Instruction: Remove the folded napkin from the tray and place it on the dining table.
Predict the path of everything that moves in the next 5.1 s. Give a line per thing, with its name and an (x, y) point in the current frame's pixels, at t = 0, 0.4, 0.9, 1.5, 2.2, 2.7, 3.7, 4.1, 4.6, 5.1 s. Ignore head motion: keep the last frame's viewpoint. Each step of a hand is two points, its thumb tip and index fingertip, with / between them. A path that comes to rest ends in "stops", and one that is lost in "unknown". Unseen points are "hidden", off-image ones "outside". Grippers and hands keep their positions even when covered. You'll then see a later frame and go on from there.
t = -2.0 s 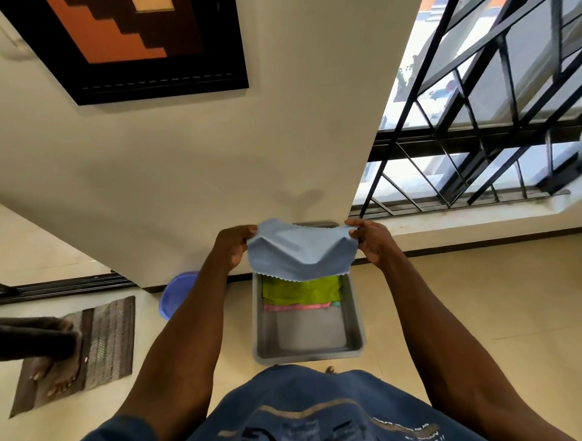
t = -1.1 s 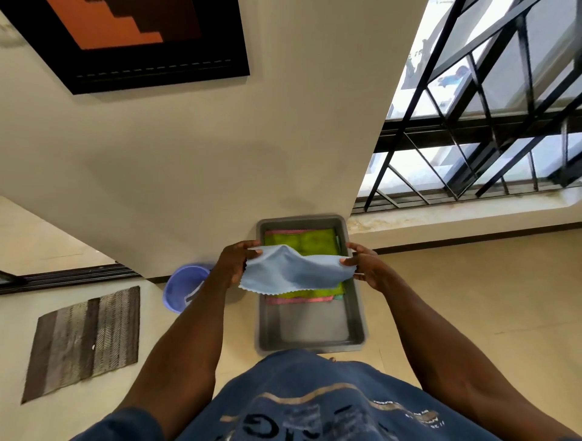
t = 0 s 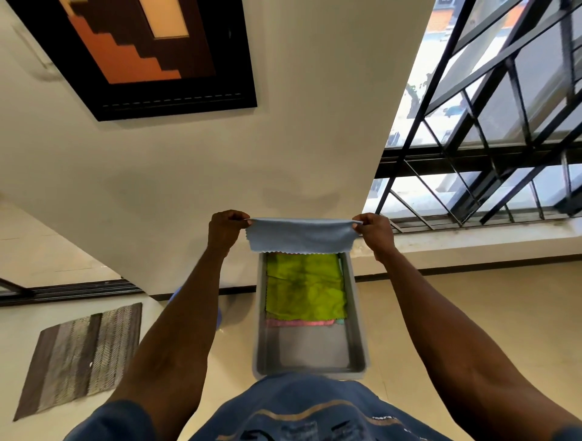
light blue napkin: (302, 235) (301, 231) (305, 255) (322, 252) (301, 270) (294, 258) (297, 242) (298, 224) (312, 238) (323, 255)
left hand: (250, 225)/(248, 221) (249, 216)/(245, 218) (256, 239)/(255, 241) (304, 269)/(311, 249) (289, 241)/(293, 242) (274, 239)/(274, 238) (267, 225)/(270, 221) (268, 210)/(271, 210) (289, 227)/(293, 221) (300, 244)/(309, 234)
right hand: (355, 227)/(353, 223) (359, 210)/(358, 218) (355, 236)/(352, 231) (315, 209)/(310, 202) (339, 248)/(311, 267) (312, 243)/(316, 229) (319, 234)/(322, 225) (323, 209)/(325, 211) (334, 214)/(328, 209) (342, 247)/(341, 235)

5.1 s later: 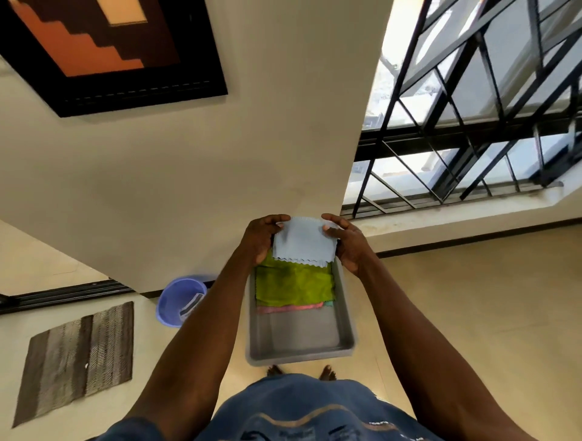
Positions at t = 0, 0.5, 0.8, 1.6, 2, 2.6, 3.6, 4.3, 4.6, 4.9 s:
light blue napkin: (305, 241) (355, 268) (381, 329) outside outside hidden hidden hidden hidden hidden
left hand: (282, 232)/(289, 222) (338, 259)/(337, 259) (361, 311)/(368, 306) outside outside unknown
right hand: (321, 231)/(321, 220) (374, 272)/(390, 267) (393, 349)/(393, 346) outside unknown

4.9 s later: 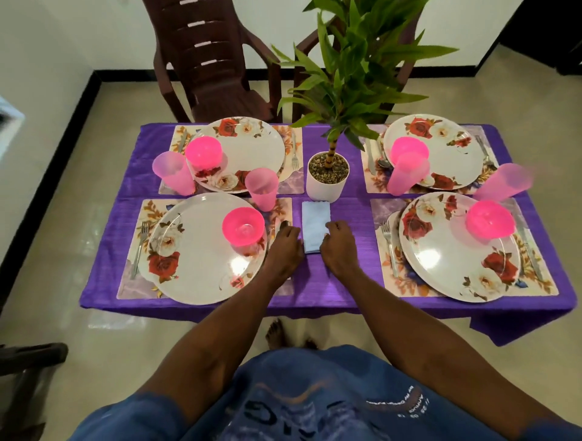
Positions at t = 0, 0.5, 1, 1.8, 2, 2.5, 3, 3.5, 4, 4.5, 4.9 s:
left hand: (299, 240)/(299, 230) (223, 280)/(217, 271) (68, 344)/(65, 336) outside outside outside outside outside outside outside outside
right hand: (329, 238)/(329, 226) (238, 275)/(233, 269) (102, 319)/(93, 315) outside outside outside outside outside outside outside outside

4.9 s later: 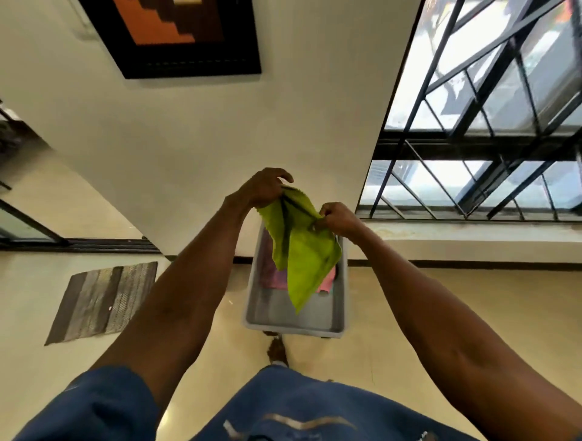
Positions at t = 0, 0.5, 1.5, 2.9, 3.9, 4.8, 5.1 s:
lime green napkin: (302, 244) (291, 205) (276, 186) (292, 270) (289, 281) (292, 292) (289, 289)
left hand: (272, 194)/(289, 187) (265, 163)/(264, 168) (234, 146)/(248, 147) (241, 232)/(243, 236) (277, 263)/(277, 259) (288, 268)/(293, 269) (288, 264)/(291, 263)
right hand: (314, 229)/(320, 222) (290, 201)/(303, 165) (294, 169)/(296, 165) (339, 244)/(334, 246) (304, 271)/(301, 269) (299, 273)/(290, 272) (297, 267)/(284, 266)

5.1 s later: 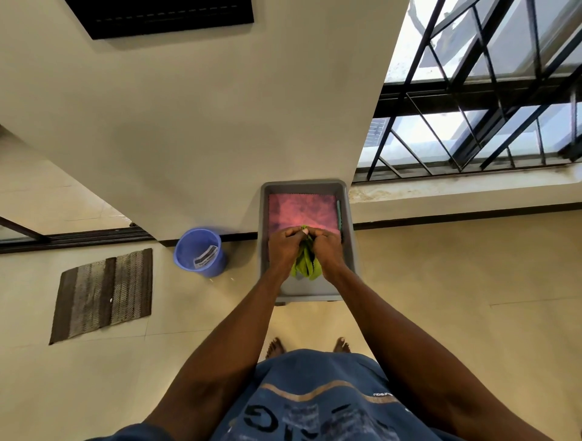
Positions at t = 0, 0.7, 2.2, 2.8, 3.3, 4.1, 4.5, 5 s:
lime green napkin: (306, 257) (303, 235) (300, 182) (295, 195) (305, 218) (298, 198) (295, 190) (292, 179)
left hand: (303, 233)/(307, 231) (285, 218)/(291, 214) (285, 166)/(287, 143) (264, 165)/(263, 166) (282, 201)/(282, 191) (278, 184)/(274, 169) (273, 175)/(270, 163) (267, 158)/(264, 145)
right hand: (314, 235)/(302, 235) (322, 228)/(326, 204) (326, 143)/(327, 148) (302, 174)/(313, 148) (320, 195)/(320, 185) (322, 189)/(324, 176) (326, 170)/(330, 157) (321, 155)/(325, 138)

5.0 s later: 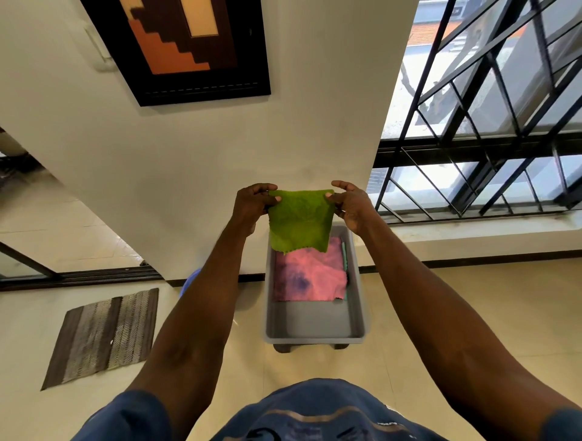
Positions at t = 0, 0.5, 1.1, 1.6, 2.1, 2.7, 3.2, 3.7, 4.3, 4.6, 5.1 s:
lime green napkin: (300, 220) (303, 212) (312, 229) (319, 260) (355, 282) (492, 280) (564, 364) outside outside outside hidden
left hand: (278, 201)/(276, 190) (279, 202)/(279, 191) (285, 198)/(288, 201) (302, 253)/(295, 231) (342, 269)/(347, 268) (457, 252)/(470, 257) (563, 342)/(563, 334) outside outside unknown
right hand: (326, 199)/(330, 184) (334, 200)/(329, 191) (337, 198)/(334, 204) (336, 261)/(344, 239) (377, 290)/(374, 282) (529, 303)/(526, 285) outside outside outside outside unknown

